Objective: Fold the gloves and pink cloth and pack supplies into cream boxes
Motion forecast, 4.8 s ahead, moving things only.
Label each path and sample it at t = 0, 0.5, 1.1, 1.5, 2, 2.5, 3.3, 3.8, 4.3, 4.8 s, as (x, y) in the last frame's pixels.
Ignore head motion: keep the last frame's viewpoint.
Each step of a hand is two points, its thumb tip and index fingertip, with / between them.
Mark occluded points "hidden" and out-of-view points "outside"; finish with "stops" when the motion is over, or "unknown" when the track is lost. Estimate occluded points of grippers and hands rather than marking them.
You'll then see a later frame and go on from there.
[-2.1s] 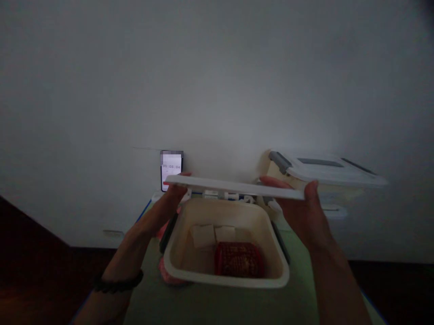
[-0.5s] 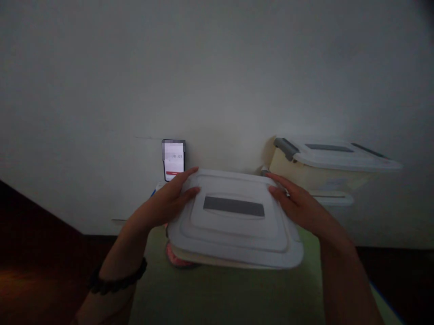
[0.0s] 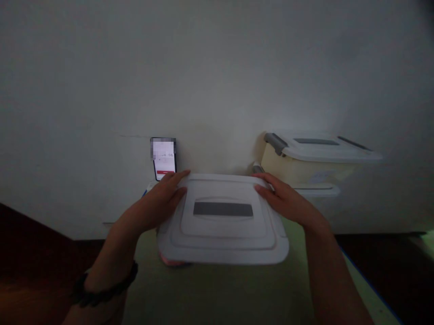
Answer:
left hand: (186, 187)/(188, 173) (187, 187)/(188, 176) (206, 198)/(206, 182) (211, 202)/(208, 184) (179, 194)/(181, 184) (167, 199)/(174, 185) (169, 204)/(180, 198) (170, 205)/(180, 193) (178, 200)/(180, 187) (210, 201)/(206, 184)
right hand: (256, 186)/(250, 178) (252, 186)/(244, 183) (241, 190)/(236, 179) (233, 198)/(230, 184) (233, 198)/(230, 185) (232, 199)/(229, 185) (232, 199)/(228, 186) (233, 200)/(229, 186) (233, 198)/(230, 185) (267, 194)/(257, 192)

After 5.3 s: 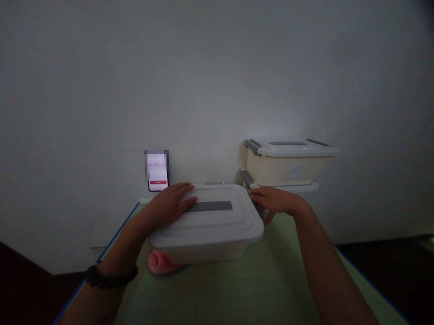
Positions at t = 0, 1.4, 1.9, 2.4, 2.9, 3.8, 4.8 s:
white lid with gray handle: (207, 211) (208, 214) (208, 214) (206, 213) (205, 214) (301, 216) (282, 190)
cream storage box: (207, 254) (207, 254) (207, 254) (207, 254) (207, 258) (299, 261) (284, 200)
left hand: (195, 199)/(193, 186) (201, 209)/(201, 203) (202, 209)/(202, 202) (167, 207)/(172, 198) (172, 203)/(174, 196) (259, 223)/(256, 208) (259, 180)/(237, 175)
right hand: (247, 198)/(245, 206) (251, 208)/(240, 200) (243, 206)/(239, 201) (221, 206)/(219, 194) (193, 212)/(208, 212) (285, 203)/(296, 217) (303, 181)/(301, 171)

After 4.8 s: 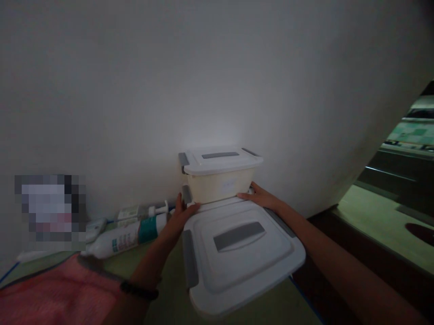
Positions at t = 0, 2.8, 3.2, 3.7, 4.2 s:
cream storage box: (217, 203) (225, 184) (225, 183) (226, 186) (226, 186)
cream storage box: (220, 184) (228, 144) (227, 145) (230, 145) (230, 146)
white lid with gray handle: (220, 158) (229, 114) (228, 115) (231, 116) (231, 117)
left hand: (196, 201)/(178, 195) (209, 200)/(193, 175) (207, 198)/(193, 176) (201, 197)/(197, 181) (193, 189)/(190, 174)
right hand: (238, 195)/(241, 182) (265, 171)/(255, 163) (265, 168)/(253, 163) (269, 174)/(255, 170) (265, 165)/(265, 163)

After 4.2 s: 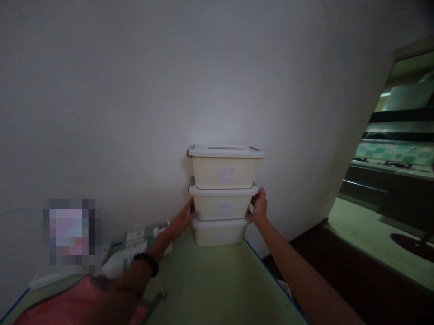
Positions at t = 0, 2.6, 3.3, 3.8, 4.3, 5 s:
cream storage box: (225, 172) outside outside outside outside outside
white lid with gray handle: (225, 151) (112, 290) (110, 294) (110, 291) (101, 295) (106, 286)
left hand: (197, 208)/(193, 195) (54, 299)/(59, 306) (118, 276)/(131, 251) (119, 278)/(130, 252) (107, 277)/(118, 249) (105, 266)/(114, 247)
right hand: (253, 186)/(254, 184) (166, 252)/(161, 245) (165, 245)/(162, 240) (170, 244)/(163, 240) (157, 249)/(150, 234) (125, 272)/(126, 259)

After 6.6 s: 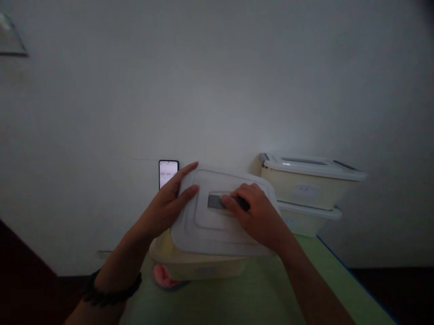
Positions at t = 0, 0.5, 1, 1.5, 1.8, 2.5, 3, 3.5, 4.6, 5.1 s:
cream storage box: (201, 263) (201, 263) (201, 263) (201, 263) (201, 263) (200, 239) (263, 229) (333, 265) (315, 256) (315, 256)
white lid with gray handle: (226, 208) hidden (334, 273) (326, 281) (304, 311) stops
pink cloth with gray trim: (163, 275) (163, 275) (163, 275) (163, 275) (163, 275) (163, 275) (163, 275) (163, 275) (176, 252) (184, 247)
left hand: (198, 185)/(196, 165) (217, 206)/(216, 181) (223, 234)/(229, 219) (220, 236)/(224, 226) (201, 215)/(204, 203) (174, 202)/(179, 206) (200, 202)/(209, 180) (261, 224)/(260, 210) (175, 242)/(183, 234) (171, 244)/(183, 233)
right hand: (224, 198)/(232, 208) (260, 198)/(274, 220) (301, 236)/(308, 256) (307, 256)/(297, 243) (284, 239)/(280, 240) (252, 210)/(245, 204) (309, 204)/(296, 195) (362, 233)/(339, 225) (204, 268)/(198, 253) (214, 253)/(209, 254)

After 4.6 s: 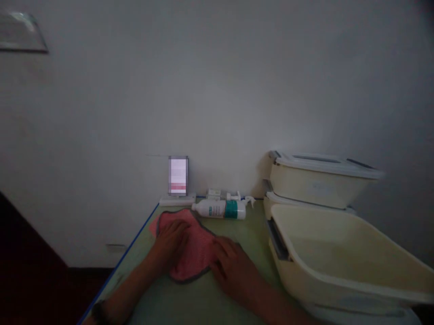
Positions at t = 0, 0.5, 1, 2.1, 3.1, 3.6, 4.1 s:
pink cloth with gray trim: (188, 245) (195, 240) (209, 240) (209, 261) (201, 271) (199, 275) (196, 279)
left hand: (186, 236)/(192, 229) (181, 238)/(192, 228) (199, 275)/(207, 239) (194, 234)/(198, 233) (189, 224)/(193, 218) (178, 216)/(182, 207) (183, 231)/(179, 235)
right hand: (216, 262)/(209, 248) (225, 247)/(219, 248) (241, 230)/(235, 234) (233, 239)/(235, 233) (227, 259)/(220, 239) (226, 253)/(222, 227) (225, 246)/(219, 244)

